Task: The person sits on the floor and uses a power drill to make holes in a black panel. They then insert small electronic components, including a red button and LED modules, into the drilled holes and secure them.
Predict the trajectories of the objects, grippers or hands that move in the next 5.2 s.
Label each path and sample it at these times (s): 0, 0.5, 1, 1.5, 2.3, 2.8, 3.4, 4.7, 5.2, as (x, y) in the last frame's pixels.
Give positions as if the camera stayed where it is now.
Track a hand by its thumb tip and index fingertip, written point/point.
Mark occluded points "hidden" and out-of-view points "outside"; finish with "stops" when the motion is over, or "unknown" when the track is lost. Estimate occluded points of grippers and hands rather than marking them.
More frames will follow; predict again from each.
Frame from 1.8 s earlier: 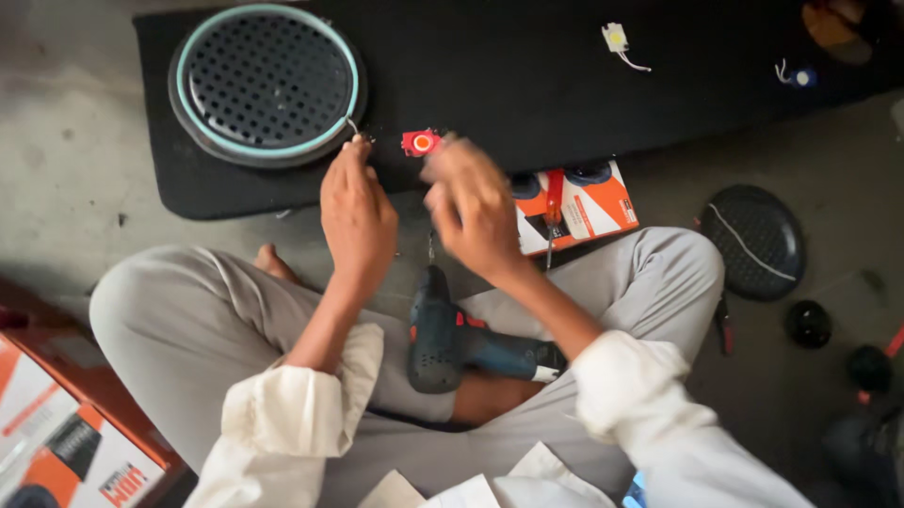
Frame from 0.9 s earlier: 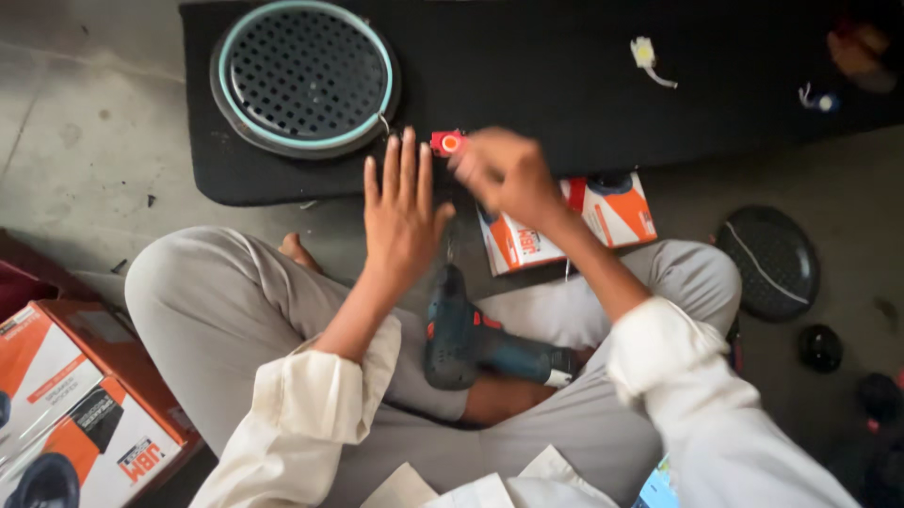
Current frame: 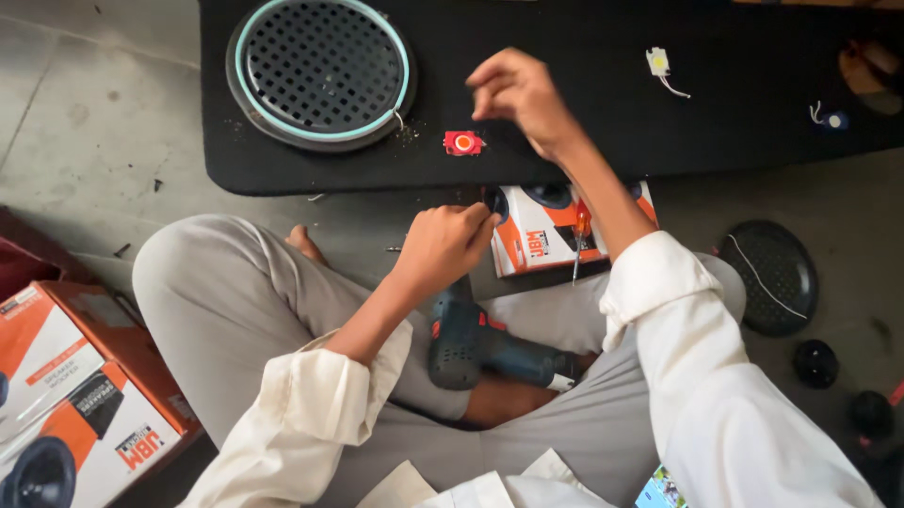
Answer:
left hand: (497, 220)/(475, 230) (495, 224)/(478, 230) (517, 301)/(513, 309) (521, 307)/(509, 306) (522, 320)/(509, 315) (515, 315)/(525, 295) (506, 322)/(517, 304) (470, 214)/(467, 216) (458, 163)/(466, 164)
right hand: (494, 115)/(467, 102) (485, 135)/(468, 131) (461, 152)/(463, 121) (389, 189)/(393, 175) (387, 203)/(389, 193) (381, 180)/(407, 118) (360, 197)/(370, 161) (497, 187)/(492, 165) (577, 219)/(595, 194)

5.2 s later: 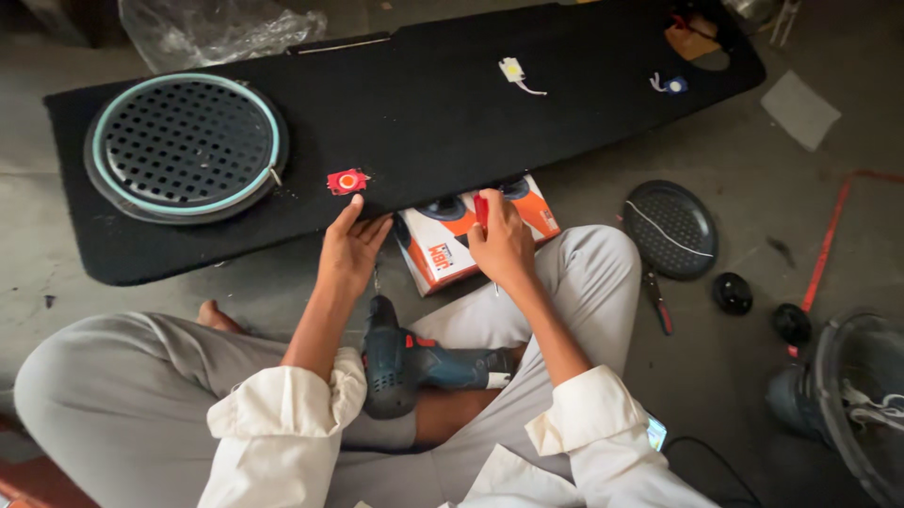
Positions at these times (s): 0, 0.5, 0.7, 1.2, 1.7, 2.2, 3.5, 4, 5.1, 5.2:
blue cordless power drill: (411, 364) (411, 364) (411, 364) (411, 364) (408, 369) (449, 401) (663, 157) (624, 80) (603, 34) (607, 33)
long black panel: (442, 110) (444, 108) (443, 110) (419, 114) stops
red-handled screwdriver: (483, 217) (545, 167) (536, 169) (484, 195) (524, 210) (515, 246) stops
left hand: (355, 201)/(367, 199) (361, 199)/(381, 211) (359, 200)/(370, 212) (282, 176)/(275, 188) (354, 300)/(354, 301) (399, 300)/(383, 293) (510, 99)/(502, 93) (494, 97)/(479, 20) (501, 91)/(466, 32) (500, 91)/(465, 31)
right hand: (480, 223)/(489, 197) (536, 166)/(547, 169) (525, 171)/(534, 173) (476, 192)/(488, 192) (520, 209)/(531, 214) (476, 347)/(466, 286) (619, 195)/(621, 185) (601, 131)/(595, 107) (601, 88)/(599, 96) (598, 91)/(593, 99)

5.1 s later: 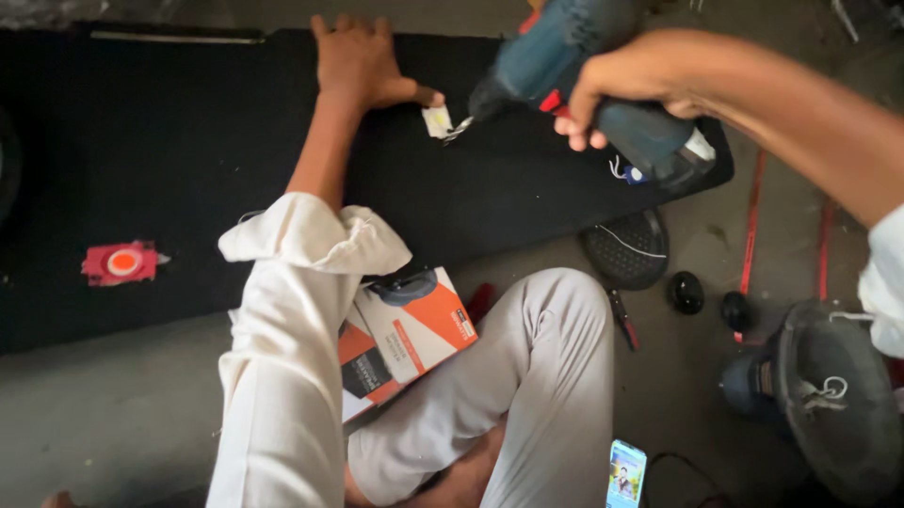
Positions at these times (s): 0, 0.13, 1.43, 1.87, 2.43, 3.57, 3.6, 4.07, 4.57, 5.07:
blue cordless power drill: (582, 63) (589, 64) (606, 82) (609, 76) (594, 74) (567, 36) (564, 30) (571, 27) (572, 43) (573, 46)
left hand: (435, 107)/(379, 29) (435, 107)/(378, 27) (435, 93)/(399, 27) (443, 97)/(397, 21) (448, 120)/(398, 13) unknown
right hand: (576, 127)/(570, 131) (574, 131)/(564, 136) (585, 144)/(580, 141) (590, 136)/(579, 134) (578, 139)/(564, 131) (575, 92)/(574, 100) (575, 89)/(574, 97) (584, 82)/(583, 88) (573, 108)/(571, 109) (578, 103)/(579, 112)

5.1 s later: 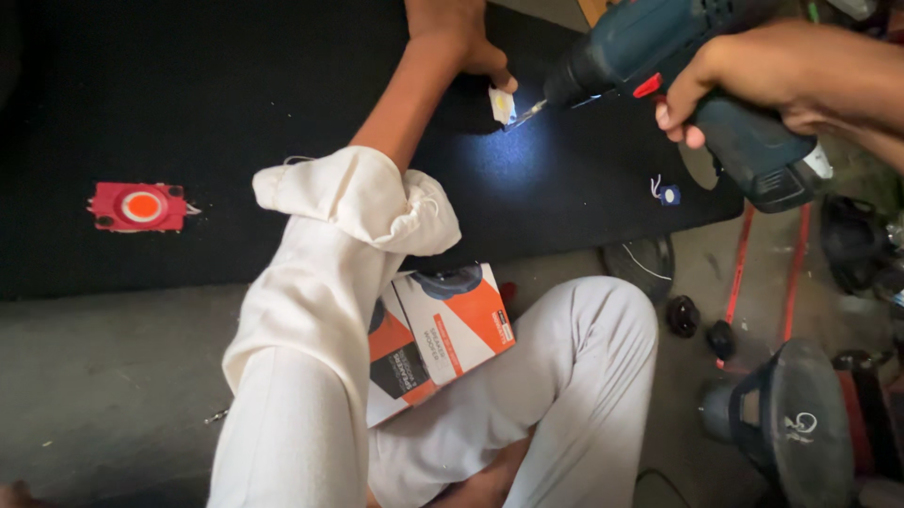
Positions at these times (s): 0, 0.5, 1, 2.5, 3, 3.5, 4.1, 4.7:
blue cordless power drill: (678, 49) (674, 55) (692, 64) (680, 55) (666, 63) (671, 72) (671, 62) (665, 60)
left hand: (504, 81)/(471, 21) (501, 84)/(476, 34) (506, 81)/(479, 28) (506, 79)/(486, 43) (505, 84)/(483, 48) (508, 83)/(488, 53) stops
right hand: (672, 111)/(667, 121) (686, 122)/(687, 124) (688, 108)/(685, 107) (690, 115)/(692, 118) (679, 114)/(689, 117) (675, 132)/(668, 127) (675, 119)/(674, 118) (680, 113)/(678, 112)

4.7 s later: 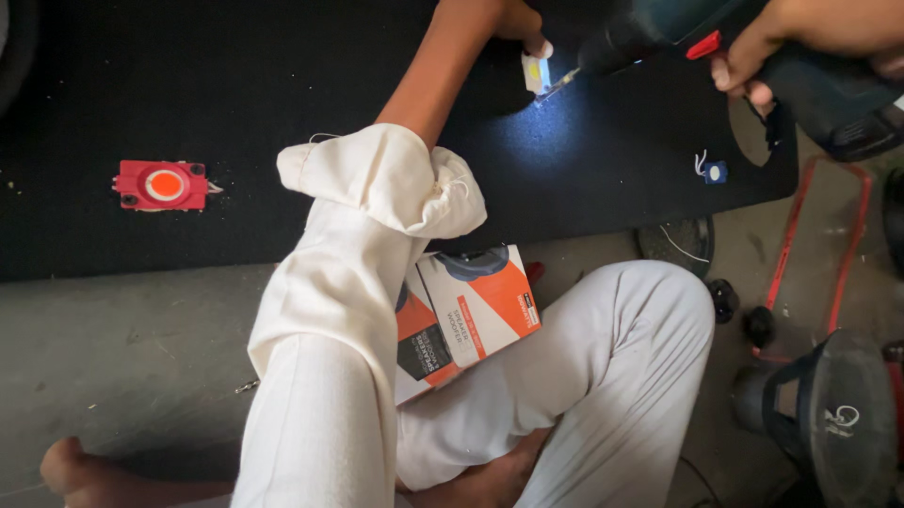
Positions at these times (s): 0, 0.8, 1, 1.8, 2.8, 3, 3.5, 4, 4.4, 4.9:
blue cordless power drill: (720, 20) (729, 24) (722, 26) (723, 41) (721, 20) (663, 50) (752, 15) (705, 347) (572, 426) (475, 486)
left hand: (541, 49)/(520, 22) (541, 45)/(524, 18) (540, 45)/(521, 10) (538, 42)/(523, 16) (538, 47)/(515, 7) (546, 52)/(515, 5) (536, 51)/outside (516, 54)/outside (460, 123)/(422, 60) (468, 249)/(432, 201)
right hand: (733, 82)/(731, 80) (718, 95)/(724, 103) (727, 92)/(735, 92) (720, 106)/(706, 95) (707, 98)/(716, 104) (679, 118)/(683, 125) (715, 117)/(693, 89) (700, 380)/(708, 340) (615, 431)/(624, 395) (523, 487)/(507, 442)

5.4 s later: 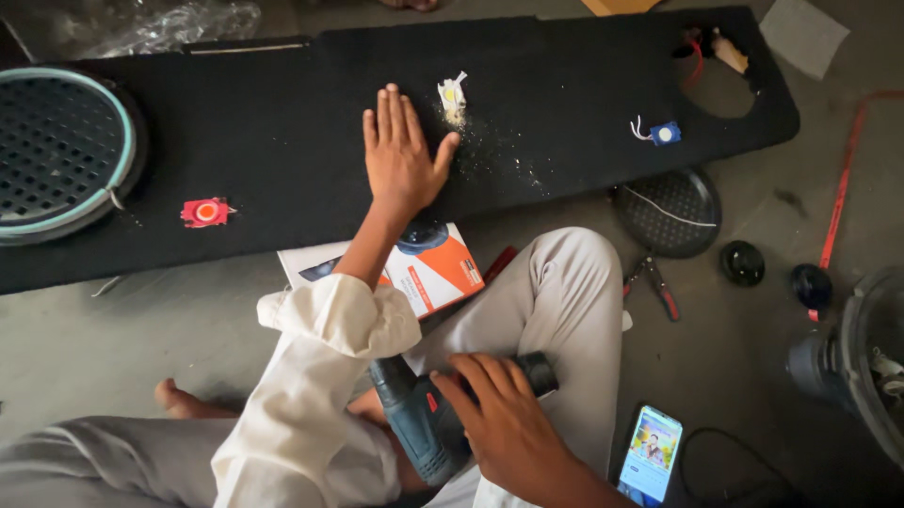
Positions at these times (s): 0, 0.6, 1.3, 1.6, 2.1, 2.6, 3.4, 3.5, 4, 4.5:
left hand: (455, 135)/(401, 93) (485, 146)/(441, 101) (479, 110)/(466, 64) (441, 76)/(420, 48) (403, 100)/(384, 53) (446, 179)/(454, 140) outside (392, 42)/outside (418, 64)/(401, 8) (352, 57)/(359, 57)
right hand: (469, 430)/(439, 375) (477, 392)/(471, 342) (428, 250)/(432, 208) (475, 133)/(496, 87) (458, 158)/(470, 117) (471, 163)/(468, 124) (449, 193)/(446, 160) (449, 303)/(438, 292) (457, 307)/(449, 289) (444, 184)/(454, 138)

